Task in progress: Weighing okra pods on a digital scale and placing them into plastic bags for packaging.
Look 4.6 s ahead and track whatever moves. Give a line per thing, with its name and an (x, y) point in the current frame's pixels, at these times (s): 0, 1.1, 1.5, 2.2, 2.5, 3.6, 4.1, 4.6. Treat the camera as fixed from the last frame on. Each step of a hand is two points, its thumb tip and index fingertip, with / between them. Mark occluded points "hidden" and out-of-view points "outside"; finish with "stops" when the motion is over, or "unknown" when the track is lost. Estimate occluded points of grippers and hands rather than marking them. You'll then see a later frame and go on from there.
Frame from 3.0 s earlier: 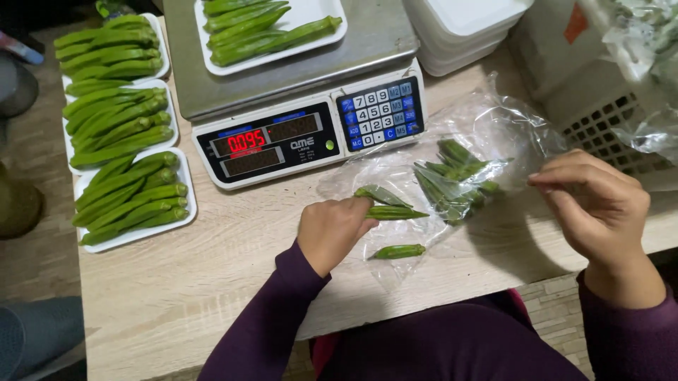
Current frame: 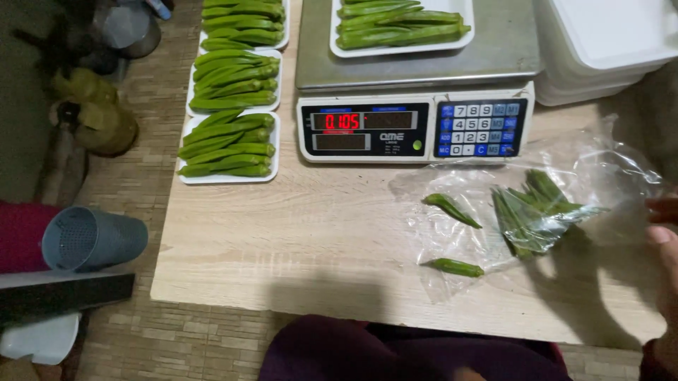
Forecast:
clear plastic bag: (524, 212) (518, 220) (498, 223) stops
green okra pod: (509, 220) (497, 229) (449, 251) (449, 209) (444, 201) outside outside (406, 1)
left hand: (377, 329)/(555, 307) (435, 208)/(448, 223) (412, 240)/(411, 243) (408, 219)/(417, 238) (398, 205)/(404, 228) (367, 175)/(382, 186) (366, 175)/(381, 185) (374, 188)/(389, 194)
right hand: (661, 232)/outside (604, 228)/(611, 216) (605, 239)/(617, 230) (480, 197)/(477, 179) (478, 210)/(470, 187) (421, 12)/outside (422, 2)/outside outside

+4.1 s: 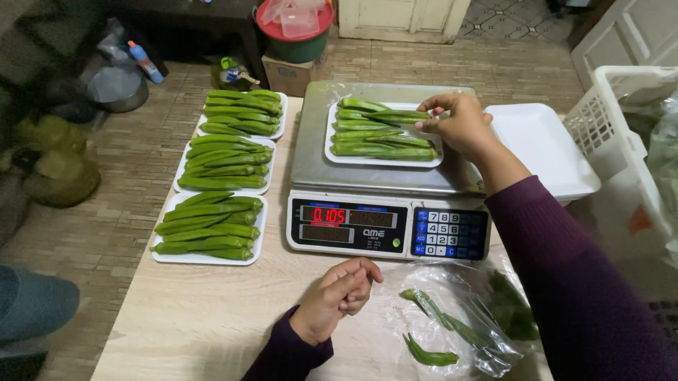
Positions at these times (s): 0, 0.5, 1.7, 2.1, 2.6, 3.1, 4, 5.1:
clear plastic bag: (466, 317) (466, 317) (466, 317) (466, 317) (466, 317) (466, 317) (466, 317) (483, 320)
small green okra pod: (426, 306) (426, 306) (391, 314) (412, 281) (412, 134) (402, 136) stops
green okra pod: (466, 332) (466, 332) (466, 332) (466, 332) (466, 332) (466, 332) (466, 332) (465, 348)
left hand: (367, 272)/(378, 281) (375, 286)/(386, 291) (387, 322)/(400, 316) (405, 311)/(425, 302) (388, 302)/(404, 294) (406, 327)/(416, 319) (417, 334)/(422, 316) (439, 338)/(426, 339)
right hand: (414, 126)/(420, 114) (493, 134)/(516, 123) (508, 330)/(502, 306) (416, 300)/(415, 277) (425, 138)/(430, 132) (474, 175)/(479, 156) (548, 346)/(547, 326) (580, 343)/(587, 340)

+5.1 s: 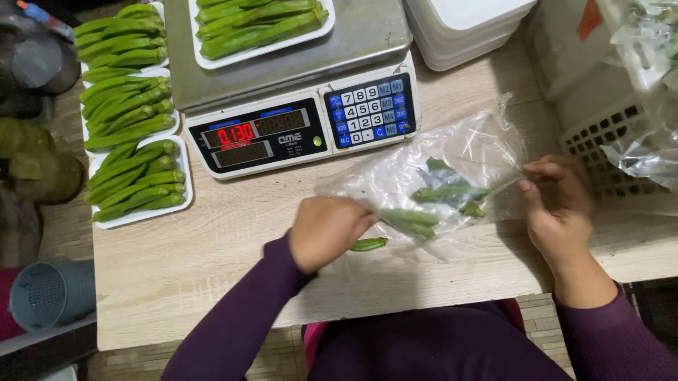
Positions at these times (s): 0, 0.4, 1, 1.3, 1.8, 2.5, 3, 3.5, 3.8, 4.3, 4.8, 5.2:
clear plastic bag: (434, 185) (421, 191) (414, 202) (414, 202) (414, 202) (414, 202) (422, 197) (428, 184) (428, 187) (424, 189) stops
green okra pod: (407, 217) (343, 223) (295, 117) outside outside hidden hidden hidden hidden hidden hidden outside
long green okra pod: (443, 195) (443, 195) (443, 195) (443, 195) (443, 195) (443, 195) (443, 195) (418, 201) (419, 210) (393, 212) (315, 271) (306, 191)
left hand: (376, 215)/(370, 220) (305, 234)/(303, 226) (267, 225)/(241, 210) (263, 204)/(266, 188) (261, 189)/(270, 179) (355, 231)/(344, 239) (340, 250)/(353, 243) (393, 221)/(389, 201) (387, 209)/(383, 219) (362, 217)/(359, 215) (290, 284)/(300, 275) (284, 228)/(313, 233)
right hand: (522, 179)/(529, 174) (441, 201)/(429, 191) (318, 125)/(308, 105) outside outside (485, 147)/(470, 141) (516, 190)/(533, 143) (532, 172)/(538, 148) (532, 171)/(539, 152) (528, 171)/(530, 159) (531, 171)/(539, 158) (447, 182)/(447, 174)

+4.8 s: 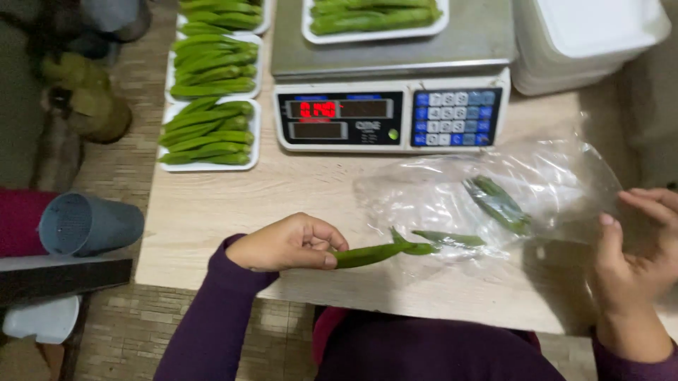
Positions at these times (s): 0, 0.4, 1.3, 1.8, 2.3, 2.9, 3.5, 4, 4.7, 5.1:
long green okra pod: (369, 255) (390, 172) (322, 87) (314, 31) outside outside outside outside outside outside
left hand: (341, 261)/(350, 256) (359, 205)/(379, 218) (294, 117)/(287, 105) (275, 42)/(265, 22) outside outside (333, 2)/outside outside outside (357, 157)/(360, 140)
right hand: (608, 210)/(622, 198) (536, 197)/(539, 189) (580, 154)/(585, 144) (570, 91)/(571, 72) (586, 119)/(588, 105) (545, 76)/(545, 49) (497, 39)/(489, 18) (523, 61)/(521, 38) (532, 87)/(531, 63) (628, 160)/(629, 142)

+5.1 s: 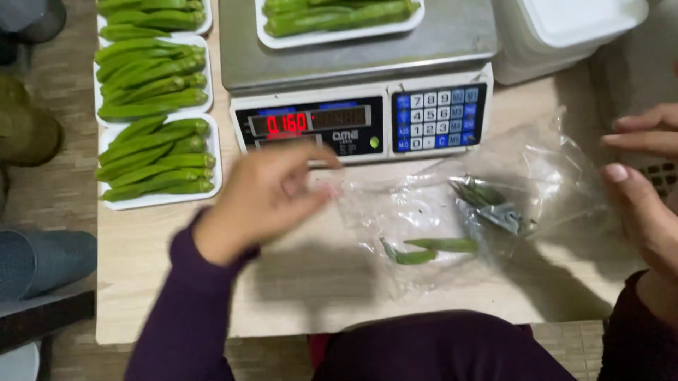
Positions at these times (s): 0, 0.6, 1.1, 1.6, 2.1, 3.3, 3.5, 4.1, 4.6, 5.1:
small curved okra pod: (409, 256) (413, 258) (350, 268) (374, 250) (363, 39) outside outside outside outside outside
left hand: (334, 186)/(335, 166) (388, 253)/(378, 261) (318, 253)/(321, 265) (377, 252)/(375, 233) (291, 178)/(299, 172) (293, 172)/(299, 171) (294, 173)/(299, 173) (294, 163)/(299, 165) stops
right hand: (613, 163)/(610, 143) (587, 236)/(587, 224) (491, 275)/(491, 263) (407, 261)/(399, 254) (371, 54)/(367, 27) outside outside outside outside outside

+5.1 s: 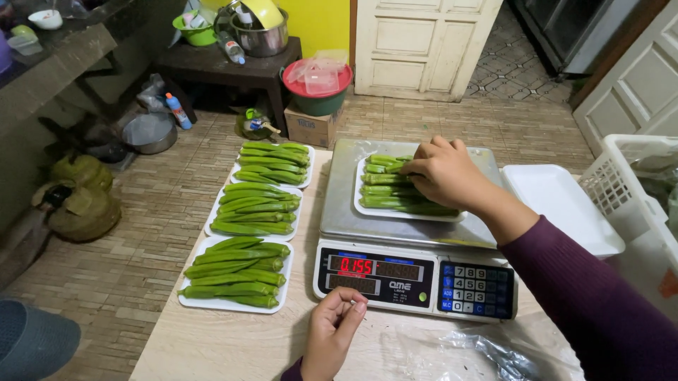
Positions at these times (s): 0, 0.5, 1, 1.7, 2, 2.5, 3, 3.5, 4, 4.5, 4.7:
clear plastic bag: (482, 353) (482, 353) (482, 353) (482, 353) (482, 353) (482, 353) outside outside outside outside outside
left hand: (362, 304)/(364, 306) (364, 305)/(365, 308) (361, 305)/(362, 306) (449, 374)/(443, 371) outside outside outside outside outside outside outside
right hand: (413, 178)/(401, 173) (408, 185)/(404, 182) (452, 157)/(450, 152) outside outside outside outside outside outside/(538, 371) outside/(541, 379) outside

